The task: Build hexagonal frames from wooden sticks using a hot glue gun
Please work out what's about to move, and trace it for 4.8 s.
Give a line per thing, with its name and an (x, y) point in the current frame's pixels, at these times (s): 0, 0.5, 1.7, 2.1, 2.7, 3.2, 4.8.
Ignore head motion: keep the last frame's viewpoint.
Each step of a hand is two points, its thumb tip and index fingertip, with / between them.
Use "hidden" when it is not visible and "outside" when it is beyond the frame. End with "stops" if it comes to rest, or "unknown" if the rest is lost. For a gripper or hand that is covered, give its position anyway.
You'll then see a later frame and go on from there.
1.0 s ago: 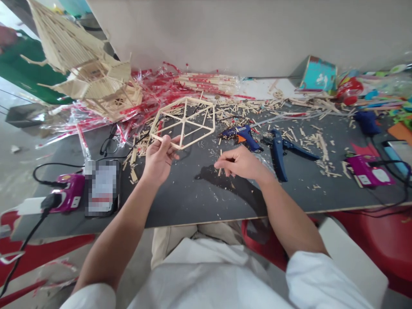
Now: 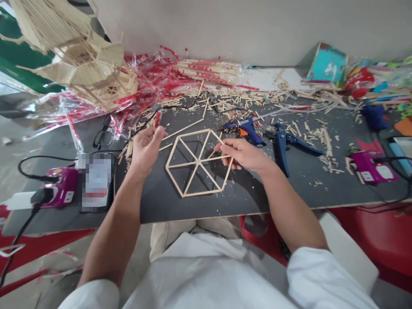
hexagonal wooden stick frame: (198, 162) (196, 167) (210, 177) stops
long wooden stick: (183, 129) (183, 129) (183, 129) (183, 129) (183, 129) (189, 124) (198, 115)
short wooden stick: (220, 138) (215, 152) (217, 140) (225, 153) (236, 157) stops
left hand: (164, 127)/(166, 137) (187, 149)/(190, 145) (193, 158)/(192, 150) (196, 159)/(205, 159) (178, 137)/(174, 134) (177, 134)/(173, 134) (177, 129)/(176, 126)
right hand: (216, 147)/(217, 152) (219, 146)/(220, 151) (223, 145)/(226, 146) (207, 156)/(208, 157) (245, 122)/(238, 128) (240, 138)/(250, 130) (241, 139)/(255, 142)

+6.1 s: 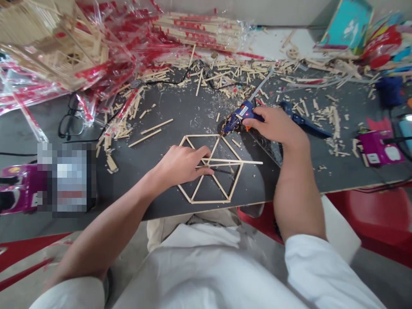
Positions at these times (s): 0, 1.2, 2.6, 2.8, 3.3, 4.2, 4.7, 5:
blue hot glue gun with orange trigger: (242, 114) (243, 115) (241, 114) (242, 115) (241, 115) (215, 110) stops
right hand: (239, 121)/(258, 125) (240, 123)/(256, 125) (238, 120)/(257, 124) (238, 122)/(256, 126) (238, 122)/(255, 126) (220, 124)/(220, 113) (221, 125)/(218, 116) (221, 125)/(217, 117)

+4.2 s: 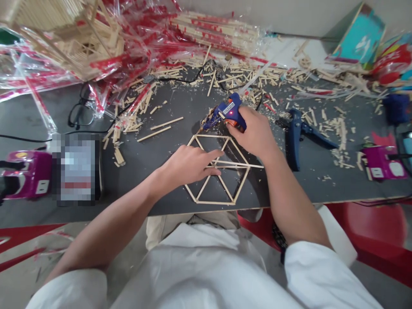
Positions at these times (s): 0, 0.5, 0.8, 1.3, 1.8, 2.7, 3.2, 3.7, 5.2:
blue hot glue gun with orange trigger: (227, 112) (225, 113) (224, 112) (224, 111) (234, 105) stops
long wooden stick: (235, 164) (235, 164) (235, 164) (235, 164) (235, 154) (213, 129) (211, 133) (208, 132) (207, 134)
left hand: (218, 170)/(219, 153) (218, 170)/(219, 152) (218, 171)/(219, 153) (218, 170)/(219, 153) (216, 159)/(213, 150) (192, 131)/(188, 132) (189, 145)/(192, 132) (187, 145)/(188, 133) (188, 143)/(188, 137)
right hand: (230, 126)/(230, 115) (230, 127)/(229, 118) (231, 127)/(228, 119) (231, 125)/(228, 116) (229, 124)/(238, 110) (234, 130)/(227, 131) (232, 134)/(230, 138) (229, 132)/(225, 134) (227, 135)/(225, 136)

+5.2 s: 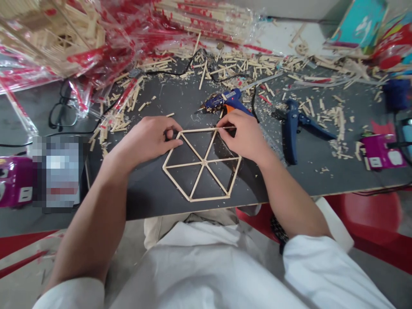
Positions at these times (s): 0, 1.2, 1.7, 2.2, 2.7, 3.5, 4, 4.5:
long wooden stick: (200, 130) (199, 130) (200, 129) (205, 124) (205, 127) (204, 130) (212, 118) (225, 116)
left hand: (179, 141)/(180, 134) (181, 141)/(180, 135) (182, 141)/(180, 134) (197, 131)/(197, 122) (201, 131)/(198, 129) (201, 131)/(196, 135) (189, 124)/(191, 124) (189, 129)/(196, 124)
right hand: (220, 130)/(218, 131) (220, 130)/(218, 132) (219, 130)/(216, 131) (222, 125)/(216, 127) (214, 126)/(208, 129) (212, 129)/(206, 131) (242, 111)/(237, 94) (290, 144)/(318, 127)

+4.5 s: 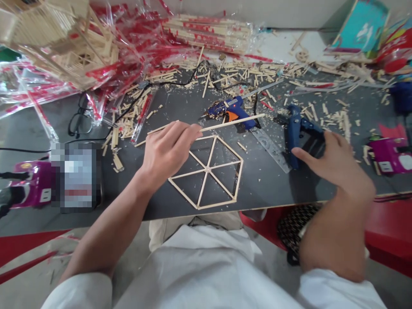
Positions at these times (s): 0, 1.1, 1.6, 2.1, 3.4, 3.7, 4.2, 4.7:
dark blue cutting pliers: (297, 130) hidden (237, 150) (224, 146) (218, 146) (217, 146) (204, 134) (237, 134)
long wooden stick: (227, 124) (229, 121) (222, 112) (229, 121) (224, 122) (223, 120) (204, 112) (178, 112)
left hand: (193, 136)/(199, 131) (193, 141)/(206, 126) (191, 136)/(199, 122) (197, 140)/(205, 130) (197, 139)/(203, 133) (197, 139)/(200, 134) (187, 127)/(187, 126) (174, 115)/(178, 115)

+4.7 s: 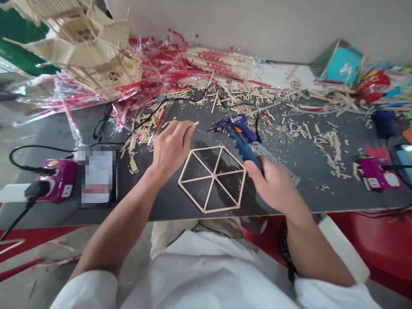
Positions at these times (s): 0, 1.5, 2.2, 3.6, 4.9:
blue hot glue gun with orange trigger: (238, 123) (239, 115) (220, 129) (222, 128) (240, 125)
dark blue cutting pliers: (243, 146) (289, 146) stops
long wooden stick: (194, 124) (175, 115) (180, 121) (184, 127) (184, 127)
left hand: (192, 127)/(193, 127) (176, 116)/(173, 128) (184, 123)/(179, 133) (188, 128)/(182, 136) (187, 128)/(183, 136)
right hand: (246, 161)/(253, 170) (244, 123)/(245, 123) (225, 143)/(226, 137) (228, 142)/(227, 136) (246, 138)/(252, 137)

